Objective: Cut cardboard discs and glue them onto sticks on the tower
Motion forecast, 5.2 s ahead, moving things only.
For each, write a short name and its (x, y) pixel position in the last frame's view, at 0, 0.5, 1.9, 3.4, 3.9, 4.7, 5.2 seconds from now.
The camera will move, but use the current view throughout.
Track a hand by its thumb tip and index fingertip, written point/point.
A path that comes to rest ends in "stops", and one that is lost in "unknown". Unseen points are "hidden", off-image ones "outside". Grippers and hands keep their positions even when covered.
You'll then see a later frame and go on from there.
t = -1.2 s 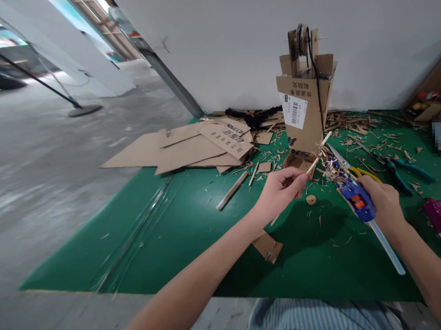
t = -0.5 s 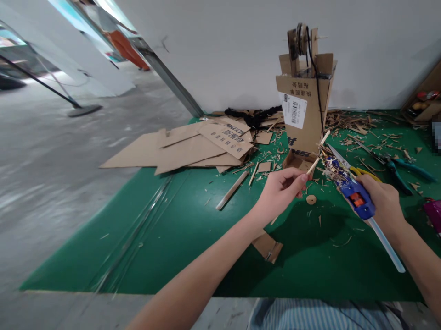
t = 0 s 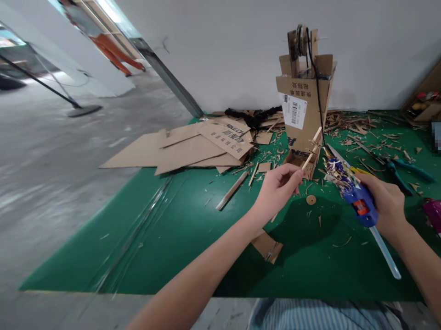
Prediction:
blue hot glue gun: (358, 198) hidden (368, 173) stops
thin wooden stick with cardboard disc: (298, 173) (292, 167) (295, 185) (297, 188) (299, 189) (296, 190) (295, 191)
left hand: (303, 172)/(304, 179) (294, 168)/(297, 168) (312, 187)/(310, 188) (312, 190)/(310, 190) (313, 191)/(312, 191) (314, 193)/(315, 192) (314, 192)/(315, 193)

